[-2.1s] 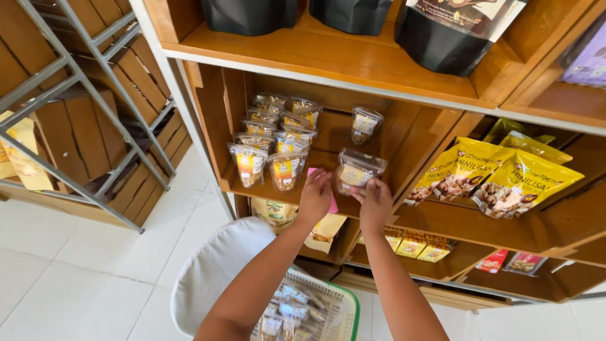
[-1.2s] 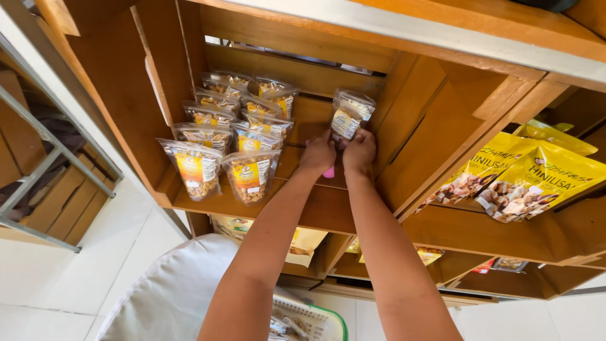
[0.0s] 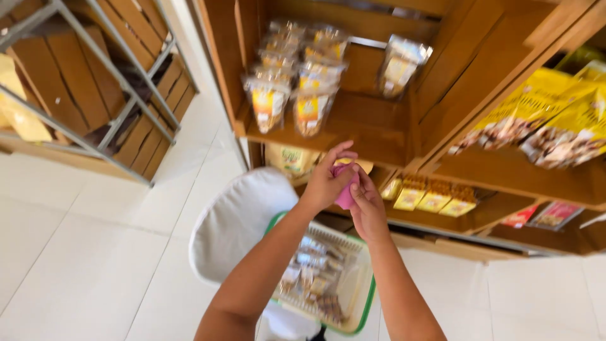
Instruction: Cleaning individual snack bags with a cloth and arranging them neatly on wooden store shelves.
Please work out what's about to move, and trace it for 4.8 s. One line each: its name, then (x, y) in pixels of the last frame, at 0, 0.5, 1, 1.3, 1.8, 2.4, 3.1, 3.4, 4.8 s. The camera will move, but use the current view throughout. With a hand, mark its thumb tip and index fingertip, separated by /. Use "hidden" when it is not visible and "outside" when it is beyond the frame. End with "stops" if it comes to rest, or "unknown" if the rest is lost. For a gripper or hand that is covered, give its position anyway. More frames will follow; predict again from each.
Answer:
pink cloth: (346, 188) (309, 263) (272, 275) (264, 284) (260, 295) (238, 296) outside outside outside
clear nut pouch with pale label: hidden hidden hidden (285, 271) (287, 267) (278, 294) outside outside outside
left hand: (353, 168)/(349, 143) (313, 263)/(317, 247) (271, 276)/(263, 259) (261, 286)/(262, 273) (255, 297)/(259, 284) (234, 303)/(233, 280) outside/(256, 322) outside outside
right hand: (359, 183)/(358, 164) (318, 262)/(316, 254) (297, 273)/(298, 267) (293, 269)/(298, 257) (294, 268)/(296, 268) (318, 296)/(311, 292) outside/(377, 329) outside/(381, 336) (456, 337)/(416, 309)

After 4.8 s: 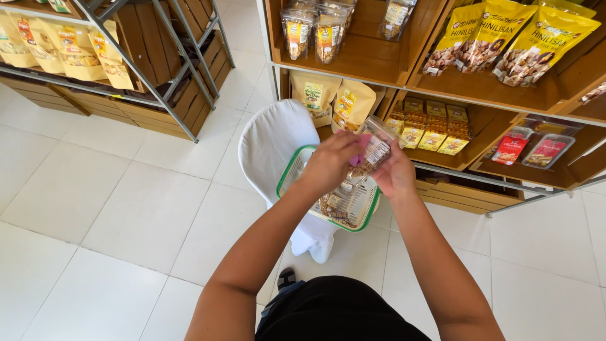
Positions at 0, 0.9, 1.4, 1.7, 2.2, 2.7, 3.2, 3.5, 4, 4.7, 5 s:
pink cloth: (358, 152) (343, 156) (318, 158) (322, 169) (304, 156) (335, 117) (362, 51) (359, 34) stops
clear nut pouch with pale label: (373, 151) (366, 144) (364, 141) (346, 141) (339, 141) (364, 87) (379, 15) (374, 1) outside outside outside
left hand: (348, 159)/(363, 151) (330, 171)/(344, 158) (314, 161)/(314, 145) (320, 169)/(325, 155) (300, 158)/(301, 144) (336, 119)/(336, 103) (361, 56)/(361, 41) (360, 39)/(358, 26) (357, 34)/(355, 18) (361, 33)/(360, 18) (362, 34)/(360, 21)
right hand: (398, 141)/(379, 135) (394, 143)/(376, 133) (403, 146)/(388, 132) (359, 148)/(369, 134) (351, 149)/(361, 141) (359, 111)/(362, 105) (370, 43)/(376, 38) (367, 25)/(377, 22) (364, 28)/(379, 16) (374, 34)/(377, 17) (373, 31)/(377, 23)

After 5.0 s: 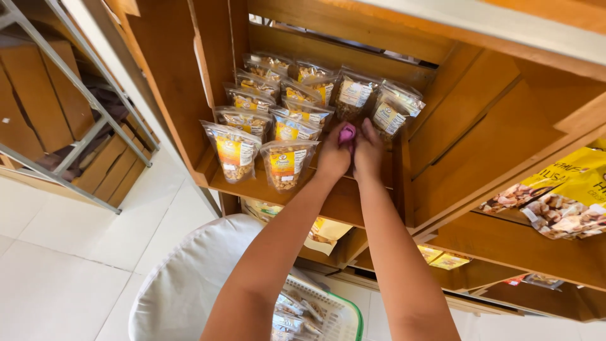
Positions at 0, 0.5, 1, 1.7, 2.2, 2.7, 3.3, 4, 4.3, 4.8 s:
pink cloth: (347, 134) (294, 238) (252, 333) outside outside outside outside outside outside outside
clear nut pouch with pale label: hidden hidden (304, 340) (319, 327) outside outside outside outside outside outside
left hand: (346, 137)/(344, 119) (295, 246)/(295, 224) (248, 337)/(252, 320) outside outside outside outside outside outside outside
right hand: (361, 130)/(366, 118) (344, 268)/(341, 250) outside/(318, 335) (315, 331)/(333, 325) outside outside outside outside outside outside

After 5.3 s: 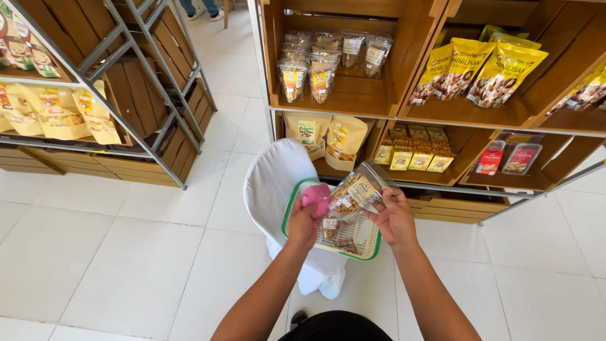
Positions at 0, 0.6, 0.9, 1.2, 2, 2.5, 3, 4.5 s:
pink cloth: (316, 200) (340, 151) (354, 107) (359, 76) (361, 68) (361, 91) (361, 122) (316, 223)
clear nut pouch with pale label: (356, 193) (363, 148) (376, 92) (375, 63) (377, 54) (375, 56) (383, 54) (383, 54)
left hand: (316, 206)/(316, 192) (348, 151)/(346, 145) (350, 111)/(349, 98) (357, 79)/(355, 64) (360, 71)/(360, 59) (367, 77)/(359, 61) (361, 124)/(358, 107) (318, 218)/(313, 216)
right hand: (388, 192)/(386, 191) (380, 142)/(377, 143) (387, 96)/(385, 98) (385, 65)/(383, 64) (381, 66)/(393, 55) (373, 80)/(377, 72) (372, 133)/(368, 128) (338, 224)/(341, 222)

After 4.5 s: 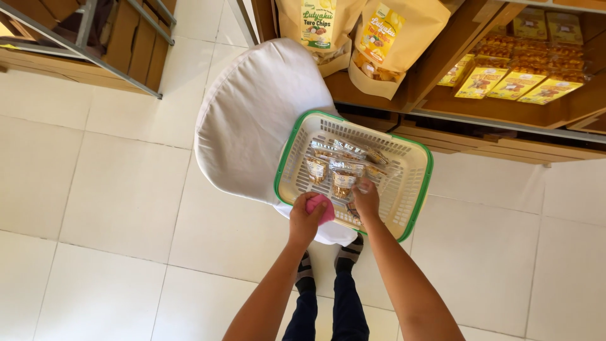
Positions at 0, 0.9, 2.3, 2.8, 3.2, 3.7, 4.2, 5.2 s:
pink cloth: (321, 208) (346, 223) outside outside outside outside outside outside
clear nut pouch with pale label: (360, 196) (369, 225) (469, 328) (521, 284) (458, 261) (468, 222) (436, 194) outside
left hand: (324, 202)/(317, 195) (342, 234)/(340, 202) outside outside outside outside outside outside
right hand: (354, 186)/(359, 181) (407, 211)/(403, 208) (568, 331)/(511, 298) (576, 289)/(532, 262) (534, 250)/(494, 225) (538, 230)/(504, 210) (483, 201)/(467, 197) outside

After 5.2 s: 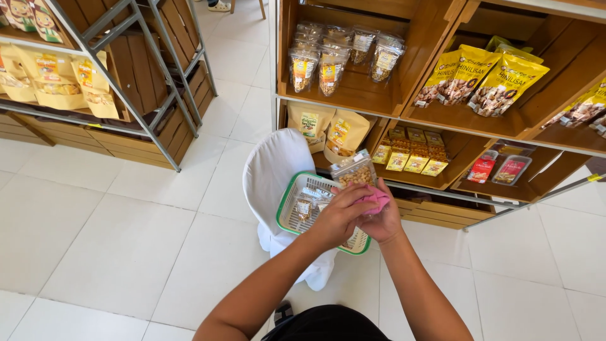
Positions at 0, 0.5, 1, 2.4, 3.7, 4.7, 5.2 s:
pink cloth: (375, 200) (353, 174) (345, 180) (353, 93) (354, 73) (339, 147) (317, 208)
clear nut pouch with pale label: (356, 175) (360, 198) (379, 167) (371, 71) (359, 46) (361, 53) hidden
left hand: (357, 211)/(375, 203) (340, 186)/(353, 172) (343, 185)/(343, 170) (347, 96)/(350, 84) (354, 75)/(353, 66) (335, 148)/(334, 137) (315, 208)/(314, 200)
right hand: (383, 179)/(349, 186) (379, 191)/(350, 189) (392, 171)/(372, 165) (364, 88)/(373, 85) (361, 69)/(363, 60) (357, 153)/(354, 149) (341, 215)/(341, 211)

